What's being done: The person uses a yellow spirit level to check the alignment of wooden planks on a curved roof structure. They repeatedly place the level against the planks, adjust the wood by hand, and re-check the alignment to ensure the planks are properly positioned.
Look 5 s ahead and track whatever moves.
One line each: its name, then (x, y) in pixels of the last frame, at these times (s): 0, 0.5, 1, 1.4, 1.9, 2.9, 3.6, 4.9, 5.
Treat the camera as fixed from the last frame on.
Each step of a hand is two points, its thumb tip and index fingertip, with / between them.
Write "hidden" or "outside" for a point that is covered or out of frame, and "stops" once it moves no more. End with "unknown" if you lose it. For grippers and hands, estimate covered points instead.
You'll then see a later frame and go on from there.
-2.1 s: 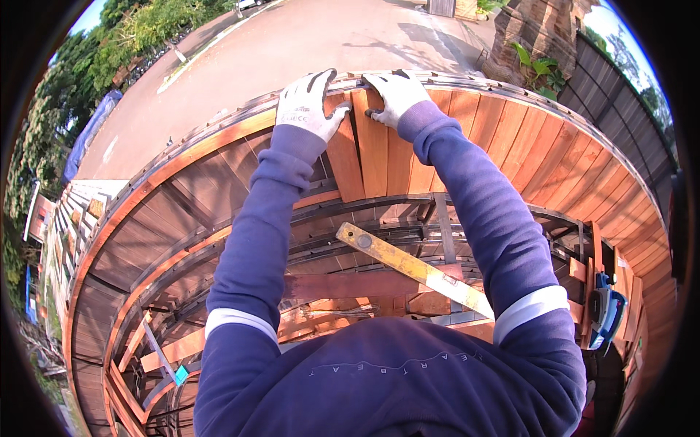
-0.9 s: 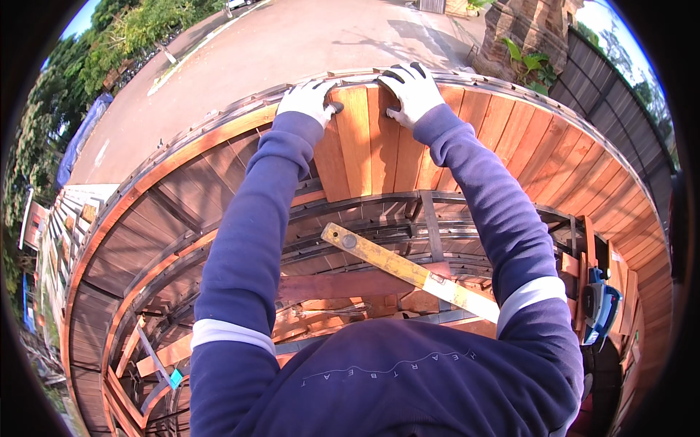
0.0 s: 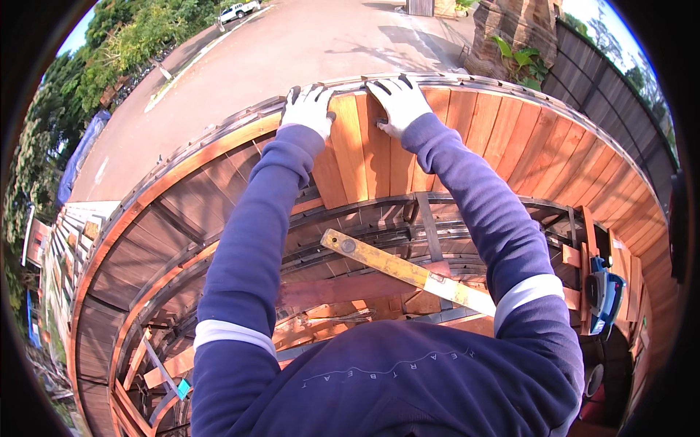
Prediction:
yellow spirit level: (422, 279) (422, 279) (422, 279) (422, 279) (422, 279) (422, 279) (421, 274) (238, 133) (242, 128)
left hand: (331, 114)/(329, 89) (349, 120)/(354, 85) unknown
right hand: (380, 120)/(371, 84) (379, 117)/(371, 85) (400, 114)/(391, 76) (410, 114)/(401, 81) (409, 115)/(400, 81) (428, 238)/(434, 205) (441, 297)/(446, 268) (335, 114)/(315, 96) (334, 115)/(314, 98)

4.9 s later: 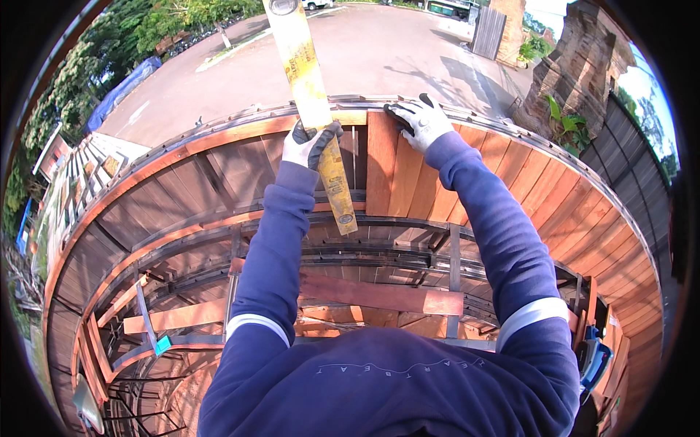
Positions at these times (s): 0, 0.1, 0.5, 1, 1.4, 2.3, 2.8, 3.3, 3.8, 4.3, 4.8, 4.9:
yellow spirit level: (315, 115) (318, 112) (335, 110) (352, 114) (352, 111) (358, 108) (358, 109) (358, 110) (356, 107) (356, 106) (359, 116) (355, 116)
left hand: (331, 126)/(327, 121) (336, 122)/(330, 117) (351, 130)/(346, 120) (366, 148)/(360, 141) (367, 148)/(361, 139) (376, 149)/(366, 140) stops
right hand: (401, 128)/(388, 106) (400, 129)/(387, 107) (399, 128)/(388, 108) (397, 130)/(387, 109) (399, 131)/(389, 109) (402, 132)/(392, 110) (404, 132)/(393, 109) (404, 132)/(393, 109) (403, 133)/(393, 108) (403, 131)/(392, 108) (401, 131)/(392, 106) (404, 125)/(397, 92)

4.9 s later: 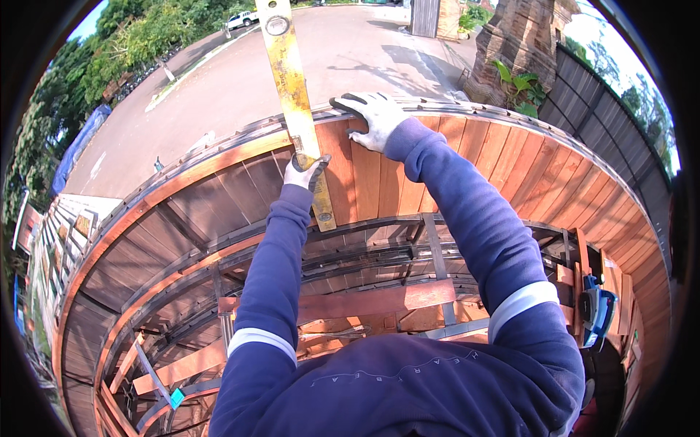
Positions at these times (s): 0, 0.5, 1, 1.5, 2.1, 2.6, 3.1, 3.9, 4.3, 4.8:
yellow spirit level: (302, 131) (274, 124) (270, 128) (268, 130) (261, 131) (263, 135) (278, 131) (286, 133) (284, 129) (299, 122)
left hand: (327, 157)/(319, 152) (302, 159)/(292, 150) (303, 155)/(290, 150) (298, 161)/(292, 160) (298, 165)/(289, 165) (296, 159)/(287, 161) (307, 159)/(293, 164) (312, 162)/(297, 167) (318, 167)/(299, 171) (331, 171)/(311, 170)
right hand: (354, 129)/(339, 97) (464, 295)/(469, 285) (456, 312)/(464, 305) (451, 316)/(457, 312) (445, 326)/(448, 316) (446, 325)/(450, 314) (449, 323)/(452, 310) (454, 322)/(454, 307) (454, 320)/(455, 307) (460, 313)/(463, 307)

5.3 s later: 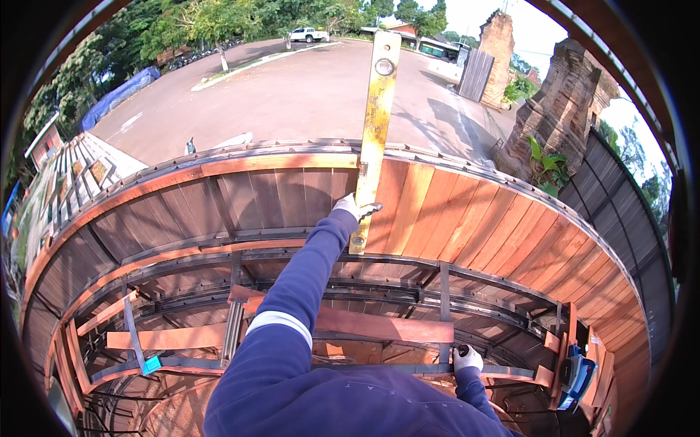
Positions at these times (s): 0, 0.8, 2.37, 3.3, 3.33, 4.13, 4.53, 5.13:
yellow spirit level: (372, 153) (354, 151) (457, 331) (496, 349) (496, 348) (510, 352) stops
left hand: (380, 207)/(364, 199) (364, 192)/(360, 179) (449, 375)/(457, 364) (446, 367)/(452, 356) (447, 367)/(452, 357) (362, 430)/(356, 426) outside/(311, 436) (367, 421)/(359, 420)
right hand: (456, 349)/(461, 350) (454, 347)/(461, 348) (442, 399)/(476, 383) (498, 393)/(516, 379) (498, 393)/(516, 379) (445, 424)/(457, 406) outside (518, 423)/(504, 418)

